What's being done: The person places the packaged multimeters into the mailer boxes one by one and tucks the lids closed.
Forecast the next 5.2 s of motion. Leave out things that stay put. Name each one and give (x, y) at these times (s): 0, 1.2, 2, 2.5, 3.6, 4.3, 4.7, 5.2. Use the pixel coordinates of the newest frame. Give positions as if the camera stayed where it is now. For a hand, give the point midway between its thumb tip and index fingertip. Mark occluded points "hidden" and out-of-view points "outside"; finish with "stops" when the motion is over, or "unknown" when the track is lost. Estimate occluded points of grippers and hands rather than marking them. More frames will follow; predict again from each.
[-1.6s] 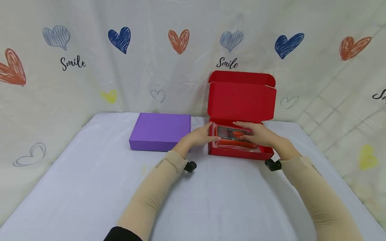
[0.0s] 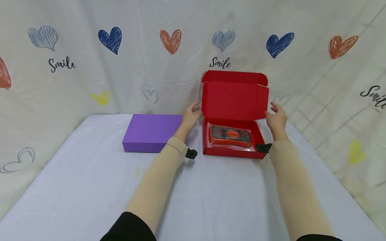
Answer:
left hand: (206, 107) (209, 110) (209, 115) stops
right hand: (275, 105) (272, 112) (267, 115) (267, 118) (268, 116) (269, 121) (270, 122) (272, 125)

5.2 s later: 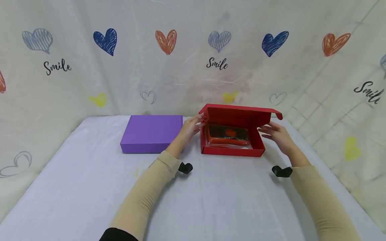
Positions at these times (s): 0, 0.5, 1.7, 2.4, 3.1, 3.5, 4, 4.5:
left hand: (208, 116) (207, 119) (215, 112) (219, 119) (217, 126) (216, 131) (215, 134) (216, 135)
right hand: (269, 123) (270, 125) (273, 117) (269, 125) (265, 131) (265, 135) (262, 137) (258, 136)

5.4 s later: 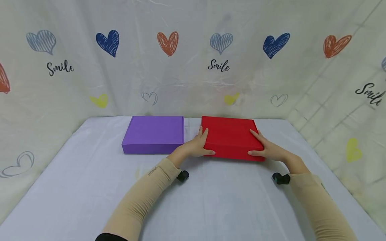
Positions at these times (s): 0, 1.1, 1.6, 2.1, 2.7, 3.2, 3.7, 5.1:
left hand: (216, 140) (215, 141) (208, 144) (207, 148) (208, 150) (208, 152) (209, 151) (210, 141)

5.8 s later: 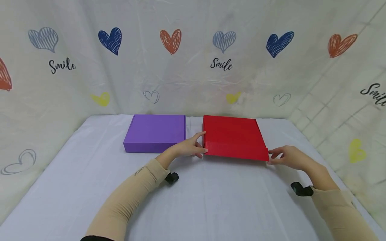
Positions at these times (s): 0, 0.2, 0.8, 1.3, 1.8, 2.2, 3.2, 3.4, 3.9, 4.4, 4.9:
right hand: (274, 159) (274, 158) (275, 158) (274, 159) (276, 156) (275, 157) (263, 144) (261, 144) unknown

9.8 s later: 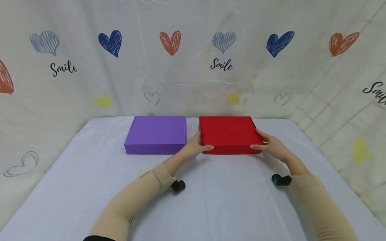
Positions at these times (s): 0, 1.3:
red mailer box: (229, 135) (219, 135)
left hand: (215, 138) (200, 149)
right hand: (259, 137) (249, 137)

